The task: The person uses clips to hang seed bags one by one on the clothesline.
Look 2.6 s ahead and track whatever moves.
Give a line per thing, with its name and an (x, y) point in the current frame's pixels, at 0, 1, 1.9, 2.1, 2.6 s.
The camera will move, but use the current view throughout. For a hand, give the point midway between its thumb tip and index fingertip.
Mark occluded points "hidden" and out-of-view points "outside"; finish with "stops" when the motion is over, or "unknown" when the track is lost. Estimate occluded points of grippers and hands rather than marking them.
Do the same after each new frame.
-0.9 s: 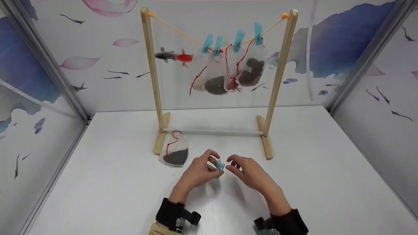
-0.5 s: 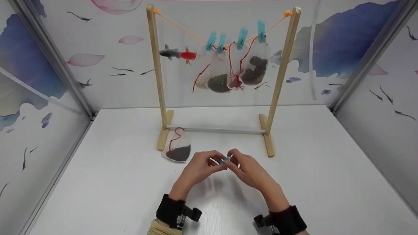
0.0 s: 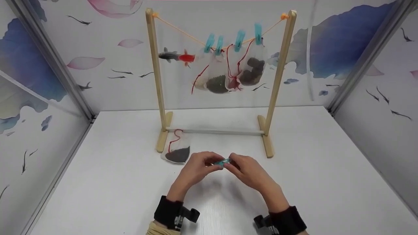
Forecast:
blue plastic clothespin: (223, 163) (229, 159) (234, 148) (236, 144) (223, 98)
mesh bag of dark seeds with red drawstring: (177, 151) (180, 150) (196, 172) (198, 161) (186, 130)
left hand: (227, 164) (192, 157) (200, 151) (198, 142) (190, 111)
right hand: (230, 167) (236, 162) (243, 150) (245, 148) (232, 101)

